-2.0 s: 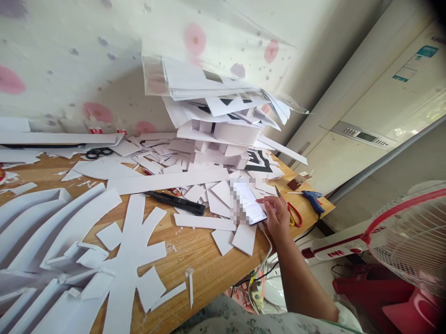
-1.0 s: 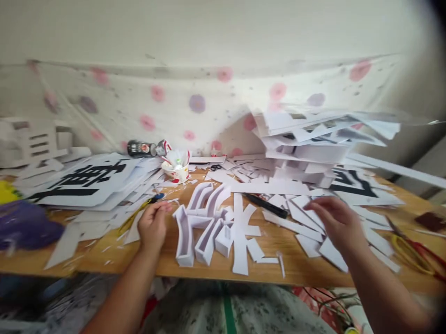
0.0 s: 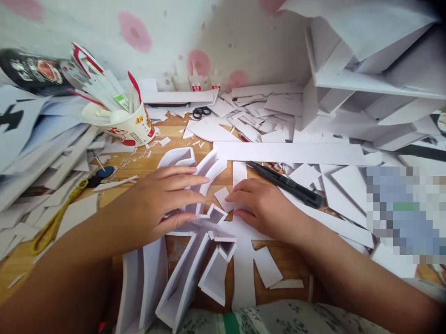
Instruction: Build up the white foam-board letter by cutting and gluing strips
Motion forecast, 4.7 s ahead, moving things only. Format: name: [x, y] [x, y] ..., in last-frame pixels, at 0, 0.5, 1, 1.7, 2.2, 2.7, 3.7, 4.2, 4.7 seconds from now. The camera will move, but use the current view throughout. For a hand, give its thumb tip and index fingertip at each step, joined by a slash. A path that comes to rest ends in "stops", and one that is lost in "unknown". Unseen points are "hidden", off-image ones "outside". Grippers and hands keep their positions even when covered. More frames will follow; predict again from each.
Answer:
left hand: [196, 215]/[206, 207] [211, 227]/[218, 228] [218, 218]/[213, 224] [222, 220]/[217, 225] [211, 213]/[219, 220] [196, 200]/[215, 209] [222, 227]/[210, 229] [222, 226]/[211, 227] [222, 223]/[220, 223]
right hand: [236, 211]/[227, 208] [224, 219]/[229, 222] [224, 217]/[228, 218] [229, 218]/[228, 219] [221, 218]/[224, 211] [217, 220]/[220, 207] [216, 221]/[229, 223] [220, 220]/[230, 225] [227, 215]/[227, 215]

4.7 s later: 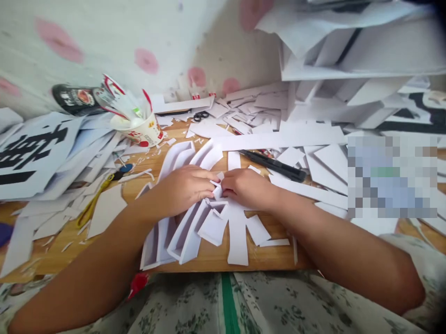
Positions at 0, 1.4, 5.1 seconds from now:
black utility knife: [273, 165] [273, 165] [262, 159]
left hand: [215, 191]/[216, 196] [201, 182]/[209, 184] unknown
right hand: [224, 194]/[224, 195] [319, 183]/[313, 184] [263, 167]/[263, 161]

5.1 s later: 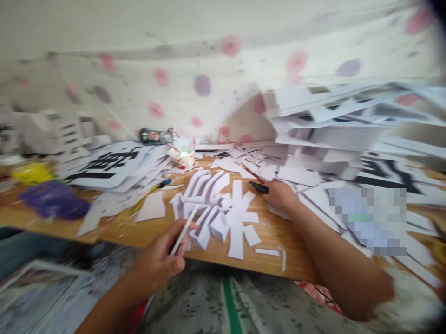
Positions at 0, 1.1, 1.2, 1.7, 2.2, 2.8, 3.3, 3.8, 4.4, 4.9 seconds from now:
black utility knife: [261, 187] [189, 226] [190, 226] [193, 220] [206, 187] [201, 195] [194, 212] [194, 210] [192, 214] [198, 202]
long white foam-board strip: hidden [167, 243] [167, 244] [173, 249] [164, 227] [166, 248] [166, 227] [173, 233] [167, 226] [166, 225]
right hand: [262, 194]/[263, 190] [190, 220]/[190, 224] [190, 220]/[190, 223] [191, 215]/[192, 216] [195, 194]/[200, 199] [187, 212]/[192, 212] [194, 212]/[194, 214] [196, 211]/[193, 208] [180, 226]/[192, 224] [195, 210]/[191, 213]

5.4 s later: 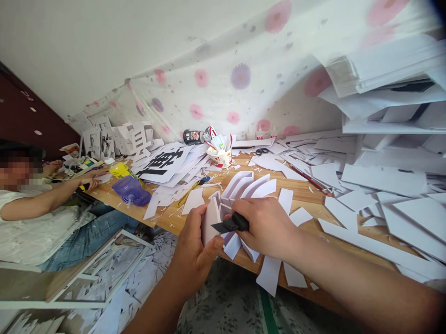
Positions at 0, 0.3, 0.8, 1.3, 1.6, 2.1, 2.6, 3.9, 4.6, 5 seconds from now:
black utility knife: [236, 224] [236, 223] [239, 217] [214, 196] [196, 171] [223, 215] [225, 203] [229, 190] [227, 209] [227, 209]
long white foam-board strip: [211, 225] [214, 228] [221, 232] [199, 220] [181, 214] [196, 218] [203, 229] [195, 260] [204, 218] [205, 220]
left hand: [219, 231]/[213, 207] [224, 238]/[217, 211] [230, 242]/[220, 211] [209, 229]/[198, 205] [190, 216]/[175, 197] [206, 228]/[196, 198] [212, 240]/[203, 204] [188, 217]/[216, 213] [218, 224]/[208, 201] [220, 228]/[207, 204]
right hand: [233, 220]/[235, 221] [233, 217]/[235, 218] [235, 211]/[237, 214] [215, 193]/[216, 191] [203, 174]/[208, 175] [226, 217]/[226, 219] [228, 207]/[224, 207] [211, 205]/[225, 209] [224, 206]/[228, 206] [224, 208]/[228, 208]

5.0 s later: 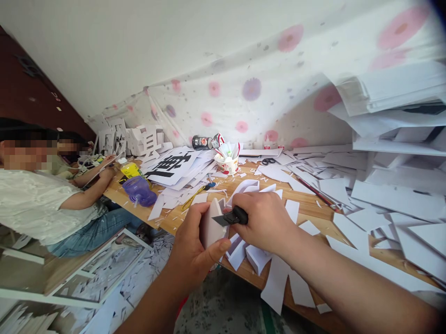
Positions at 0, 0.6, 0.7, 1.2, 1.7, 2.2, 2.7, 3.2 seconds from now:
black utility knife: [236, 216] [236, 212] [239, 205] [237, 213] [237, 210] [247, 192] [306, 191] [328, 220]
long white foam-board strip: [213, 225] [218, 233] [226, 239] [217, 231] [220, 232] [213, 230] [180, 264] [221, 300]
left hand: [227, 234]/[215, 209] [234, 242]/[219, 213] [241, 250]/[224, 216] [231, 240]/[218, 213] [234, 244]/[223, 215] [226, 246]/[219, 211] [163, 207]/[199, 198] [233, 260]/[250, 289]
right hand: [231, 215]/[234, 215] [229, 209]/[234, 210] [233, 205]/[238, 207] [228, 213]/[232, 213] [230, 210]/[230, 209] [246, 192]/[249, 193] [310, 194]/[313, 185] [261, 300]/[247, 286]

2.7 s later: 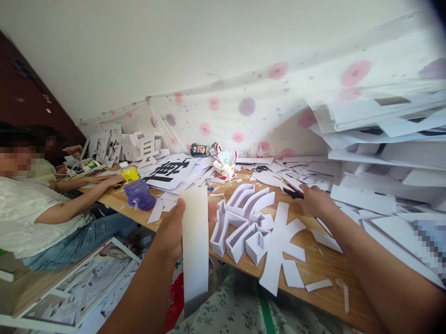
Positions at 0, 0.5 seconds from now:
black utility knife: [295, 193] [309, 208]
long white foam-board strip: [196, 246] [230, 275]
left hand: [184, 198]/[208, 195] [239, 242]/[252, 270]
right hand: [298, 196]/[300, 189] [262, 271]/[251, 263]

